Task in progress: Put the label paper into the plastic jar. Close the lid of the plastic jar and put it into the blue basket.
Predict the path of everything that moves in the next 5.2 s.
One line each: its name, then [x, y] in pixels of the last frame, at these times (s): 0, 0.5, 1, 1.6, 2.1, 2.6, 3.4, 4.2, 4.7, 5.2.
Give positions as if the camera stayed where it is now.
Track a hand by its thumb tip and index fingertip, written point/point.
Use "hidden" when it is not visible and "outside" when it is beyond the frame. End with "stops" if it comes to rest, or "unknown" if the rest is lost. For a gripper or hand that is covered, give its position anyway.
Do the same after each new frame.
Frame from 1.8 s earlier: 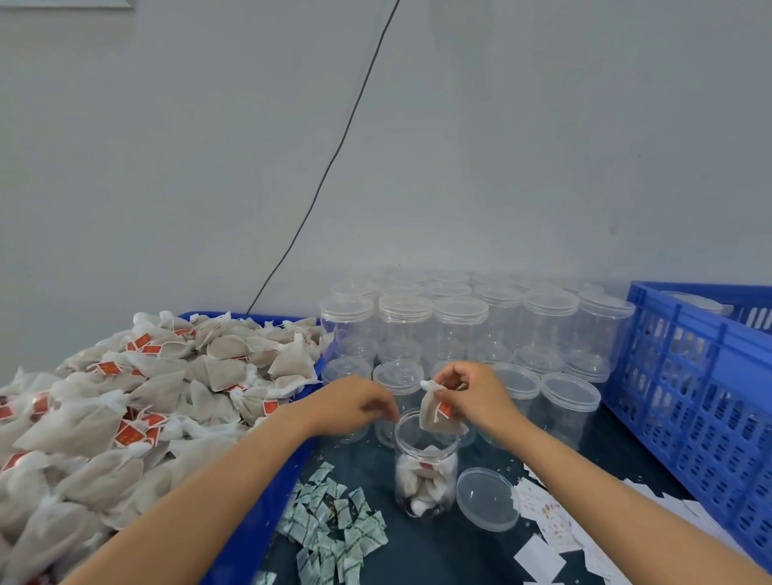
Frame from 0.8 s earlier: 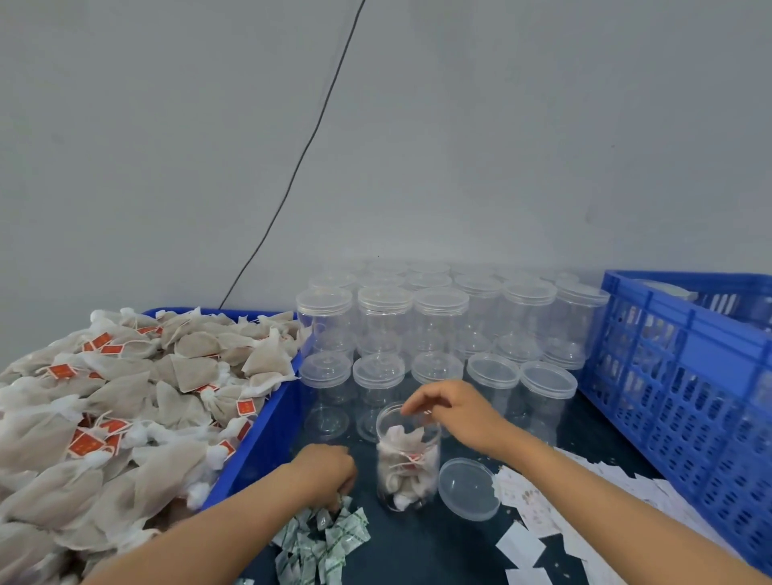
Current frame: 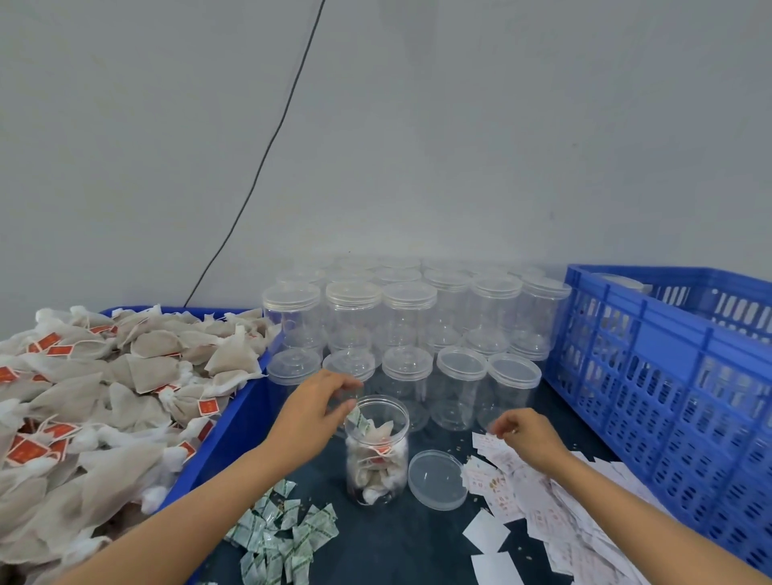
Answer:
clear plastic jar: [378, 454] [378, 454] [378, 454] [377, 454] [377, 455] [377, 459] [380, 454] [353, 389] [357, 389] [363, 376]
clear plastic lid: [438, 480] [438, 480] [438, 480] [438, 480] [438, 480] [438, 480] [434, 472] [386, 367] [376, 363] [404, 337]
white label paper: [487, 444] [484, 442] [479, 441] [477, 442] [422, 380] [409, 403] [387, 441] [362, 386] hidden hidden
left hand: [353, 400]/[362, 383] [333, 401]/[360, 402] [340, 423]/[373, 425] [388, 469]/[371, 401] [390, 472]/[371, 404] [396, 482]/[379, 402] [397, 481]/[377, 403] [388, 414]/[351, 345] [397, 429]/[353, 346] [347, 374]/[357, 369]
right hand: [507, 438]/[492, 437] [477, 444]/[483, 432] [471, 442]/[484, 440] [480, 439]/[479, 442] [427, 387]/[432, 381] [388, 439]/[371, 440] [409, 499]/[439, 420] [366, 386]/[383, 329] [351, 391]/[361, 330] [393, 343]/[406, 300]

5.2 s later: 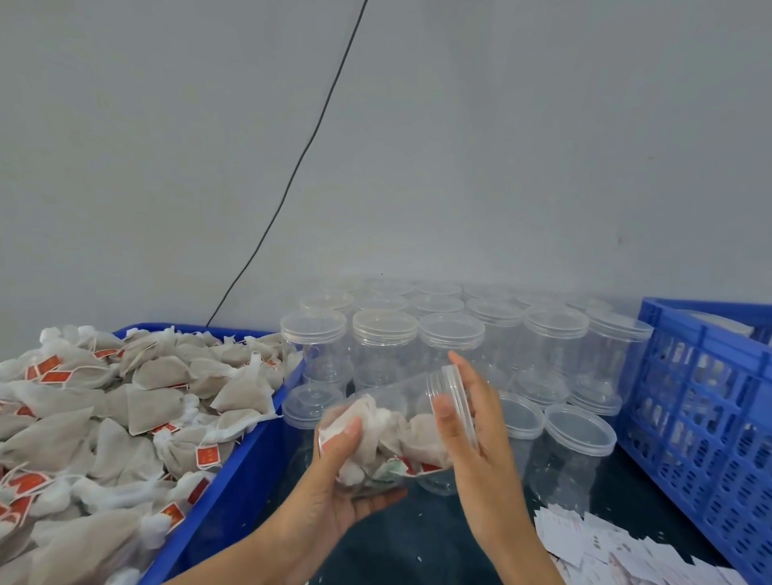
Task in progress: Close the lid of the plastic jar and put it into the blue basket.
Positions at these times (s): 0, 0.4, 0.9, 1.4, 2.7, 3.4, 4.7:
clear plastic jar: [392, 434] [392, 461] [392, 450] [393, 443] [396, 451] [398, 443] [717, 328]
clear plastic lid: [456, 411] [436, 428] [434, 418] [436, 417] [441, 418] [446, 413] outside
left hand: [372, 439]/[384, 420] [360, 418]/[413, 475] [360, 421]/[399, 448] [356, 421]/[397, 442] [363, 422]/[410, 468] [359, 415]/[401, 441] [653, 319]/[683, 244]
right hand: [436, 409]/[451, 343] [408, 434]/[404, 363] [423, 405]/[426, 352] [430, 411]/[421, 362] [417, 429]/[422, 367] [418, 411]/[428, 362] [708, 277]/[733, 264]

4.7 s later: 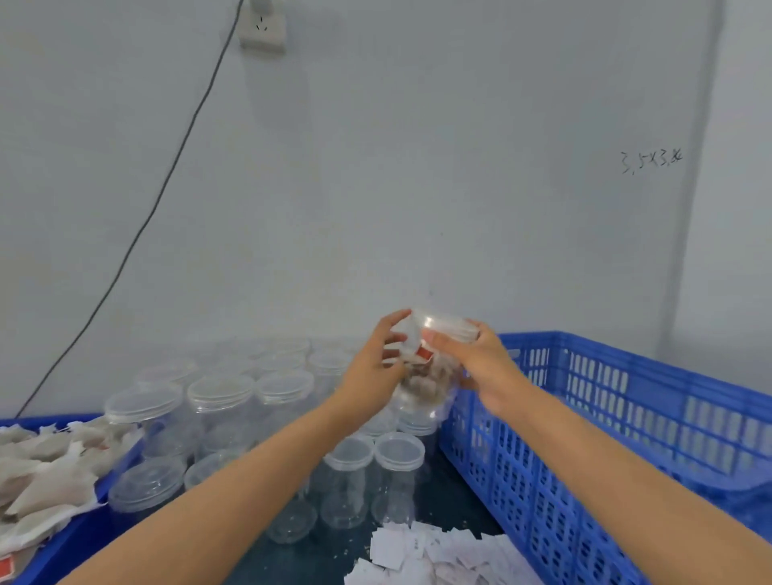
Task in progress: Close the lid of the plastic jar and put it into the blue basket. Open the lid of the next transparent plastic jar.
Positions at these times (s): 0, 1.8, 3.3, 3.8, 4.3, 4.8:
clear plastic jar: [287, 417] [287, 417] [296, 412] [305, 428] [311, 501] [295, 486]
clear plastic lid: [285, 386] [285, 386] [294, 385] [321, 379] [329, 458] [312, 450]
left hand: [406, 362]/[415, 311] [493, 353]/[507, 375] [304, 402]/[269, 360] [317, 451]/[287, 387] [330, 545]/[298, 464] [313, 529]/[282, 449]
right hand: [422, 333]/[442, 322] [508, 395]/[507, 399] [293, 433]/[321, 380] [294, 405]/[338, 371] [303, 449]/[323, 431] [294, 449]/[312, 408]

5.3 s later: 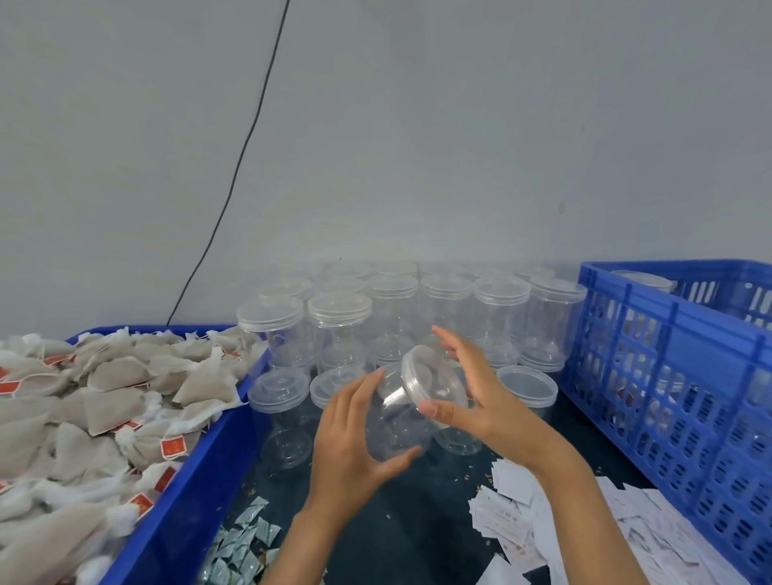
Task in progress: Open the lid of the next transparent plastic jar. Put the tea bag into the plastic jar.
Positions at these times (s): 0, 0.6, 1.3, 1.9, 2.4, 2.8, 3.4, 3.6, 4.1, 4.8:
clear plastic jar: [404, 413] [406, 420] [411, 447] [407, 462] [368, 469] [370, 487] [363, 485] stops
clear plastic lid: [434, 384] [432, 398] [437, 429] [439, 439] [446, 433] [425, 485] [433, 504] stops
white tea bag with red tag: hidden hidden hidden hidden hidden hidden hidden hidden [178, 400] [194, 400]
left hand: [422, 442]/[381, 365] [418, 451]/[376, 382] [419, 483]/[383, 408] [423, 500]/[384, 415] [392, 497]/[362, 423] [389, 524]/[367, 443] [339, 523]/[319, 464] [321, 447]/[299, 422] [171, 424]/[176, 395] [203, 398]/[189, 395]
right hand: [416, 402]/[428, 323] [409, 399]/[421, 344] [430, 462]/[419, 366] [410, 434]/[418, 375] [433, 468]/[413, 401] [431, 514]/[431, 469] [417, 450]/[422, 442] [392, 400]/[387, 406] [265, 483]/[236, 444] [241, 440]/[234, 418]

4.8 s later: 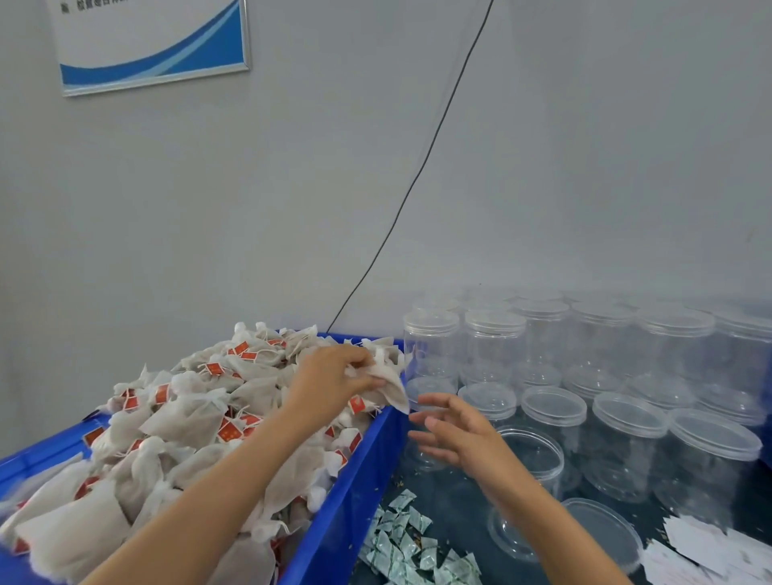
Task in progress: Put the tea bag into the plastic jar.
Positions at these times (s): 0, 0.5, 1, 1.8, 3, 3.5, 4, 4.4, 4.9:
white tea bag with red tag: [384, 380] [462, 409] [473, 420] [476, 428] [500, 415] [477, 415] [474, 416] [471, 423] [478, 421]
white tea bag with red tag: hidden [339, 370] [374, 373] [448, 428] [475, 437] [462, 446] [457, 449] [457, 468] [466, 465]
white tea bag with red tag: hidden hidden hidden [307, 385] [450, 435] [432, 443] [426, 446] [430, 475] [442, 472]
white tea bag with red tag: hidden hidden hidden hidden [295, 373] [307, 359] [287, 325] [424, 428] [430, 428]
left hand: [390, 380]/[380, 375] [337, 379]/[349, 358] [358, 366]/[355, 365] [320, 398]/[311, 369] [307, 382]/[301, 361] [329, 354]/[315, 359] [278, 306]/[299, 309] [411, 439]/[417, 420] [266, 332]/[262, 342]
right hand: [421, 419]/[413, 401] [456, 404]/[444, 401] [447, 439]/[441, 424] [454, 416]/[434, 411] [459, 416]/[452, 408] [440, 424]/[420, 414] [440, 424]/[411, 411] [422, 428]/[407, 413] [431, 430]/[421, 420]

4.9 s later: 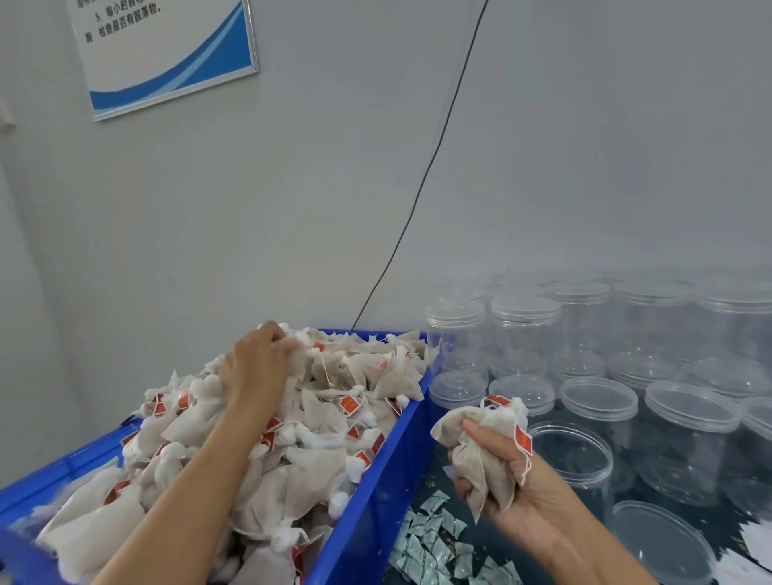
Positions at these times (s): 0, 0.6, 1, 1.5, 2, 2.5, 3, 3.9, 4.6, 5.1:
white tea bag with red tag: [508, 419] [562, 380] [731, 361] [658, 383] [670, 380] [632, 383] [674, 370] [651, 395] [601, 406] [563, 476]
white tea bag with red tag: [497, 468] [549, 425] [734, 412] [673, 437] [664, 423] [620, 427] [644, 406] [571, 419] [567, 502] [567, 502]
white tea bag with red tag: [470, 475] [521, 427] [708, 420] [650, 443] [636, 423] [579, 423] [579, 513] stops
white tea bag with red tag: [455, 427] [504, 380] [676, 375] [610, 408] [564, 420] [582, 523] stops
white tea bag with red tag: [289, 352] [436, 348] [634, 405] [634, 519] stops
left hand: [283, 332]/[280, 343] [418, 346]/[414, 350] [570, 415]/[584, 362] [566, 386]/[570, 378] [560, 407]/[548, 405] [581, 402]/[565, 394] [555, 406]/[554, 390] [546, 397]/[539, 378] [569, 436]/[562, 444] [541, 425]/[560, 422]
right hand: [456, 430]/[446, 418] [508, 383]/[494, 377] [661, 376]/[666, 371] [602, 400]/[595, 396] [614, 383]/[613, 380] [584, 388]/[575, 382] [630, 365]/[604, 366] [627, 395]/[621, 395] [608, 384]/[617, 376] [560, 435]/[566, 421]

